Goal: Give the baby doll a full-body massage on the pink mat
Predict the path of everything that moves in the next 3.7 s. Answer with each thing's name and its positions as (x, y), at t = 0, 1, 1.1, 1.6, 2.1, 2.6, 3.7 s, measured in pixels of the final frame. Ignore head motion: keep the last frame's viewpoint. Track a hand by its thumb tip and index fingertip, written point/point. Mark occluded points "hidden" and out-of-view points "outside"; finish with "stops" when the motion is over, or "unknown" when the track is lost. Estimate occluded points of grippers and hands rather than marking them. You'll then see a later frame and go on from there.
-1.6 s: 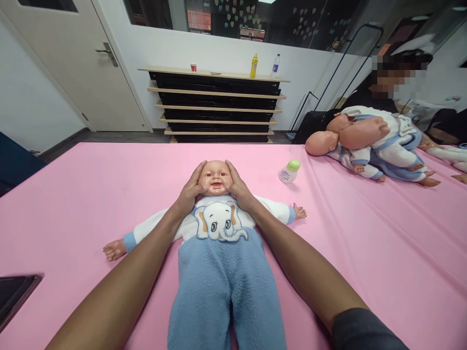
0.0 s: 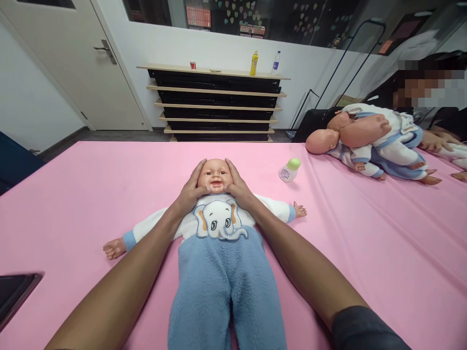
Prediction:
left hand: (209, 187)/(206, 160) (215, 191)/(205, 160) (213, 190)/(205, 160) (213, 189)/(205, 160) (214, 189)/(205, 160) (217, 193)/(205, 160) (210, 188)/(205, 161)

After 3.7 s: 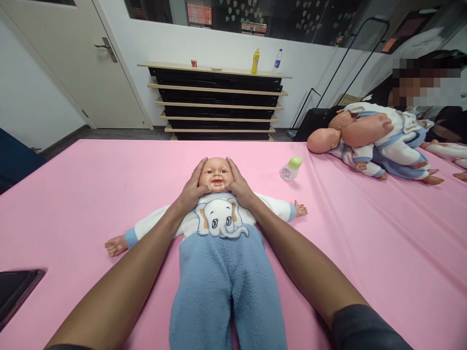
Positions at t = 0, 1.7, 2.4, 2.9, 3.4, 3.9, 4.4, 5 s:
right hand: (226, 184)/(228, 158) (223, 185)/(228, 158) (224, 185)/(228, 158) (228, 183)/(228, 158) (225, 186)/(228, 158) (228, 178)/(229, 158) (227, 178)/(229, 160) (221, 193)/(231, 165)

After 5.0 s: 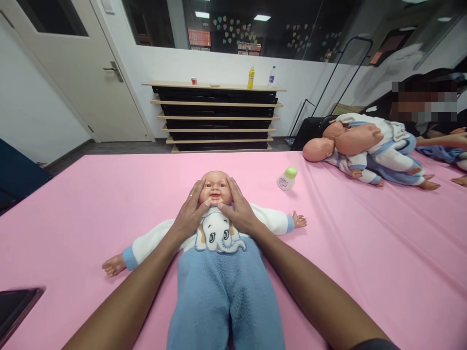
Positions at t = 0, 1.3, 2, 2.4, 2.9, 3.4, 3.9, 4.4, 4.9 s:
right hand: (219, 205)/(229, 177) (224, 198)/(231, 177) (224, 197)/(231, 177) (219, 202)/(231, 176) (218, 202)/(230, 176) (222, 198)/(230, 176) (225, 195)/(231, 176) (220, 199)/(231, 176) (218, 202)/(230, 176)

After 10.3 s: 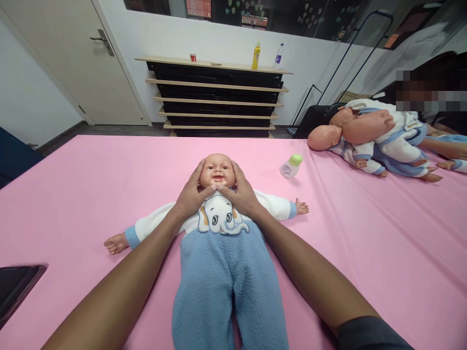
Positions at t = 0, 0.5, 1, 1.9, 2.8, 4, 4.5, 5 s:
left hand: (216, 186)/(204, 159) (211, 180)/(204, 160) (207, 178)/(205, 160) (216, 186)/(205, 159) (187, 169)/(188, 160) (279, 151)/(292, 154) (209, 199)/(251, 190) (197, 238)/(241, 210)
right hand: (220, 187)/(233, 160) (226, 180)/(233, 160) (230, 178)/(233, 161) (220, 186)/(233, 161) (234, 177)/(236, 163) (292, 175)/(293, 151) (194, 306)/(221, 221) (180, 313)/(204, 225)

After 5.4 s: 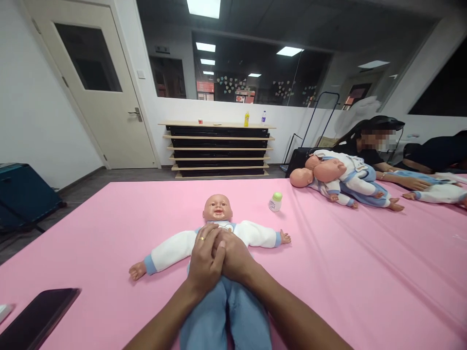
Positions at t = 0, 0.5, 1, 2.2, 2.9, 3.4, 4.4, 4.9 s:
left hand: (221, 241)/(223, 228) (218, 244)/(222, 230) (221, 251)/(229, 241) (212, 253)/(217, 239) (217, 258)/(225, 242) (218, 245)/(227, 231) (208, 252)/(215, 246) (216, 263)/(223, 249)
right hand: (214, 251)/(202, 241) (216, 251)/(210, 231) (229, 242)/(232, 224) (210, 259)/(201, 248) (221, 249)/(231, 227) (220, 250)/(227, 228) (215, 253)/(212, 238) (213, 257)/(230, 226)

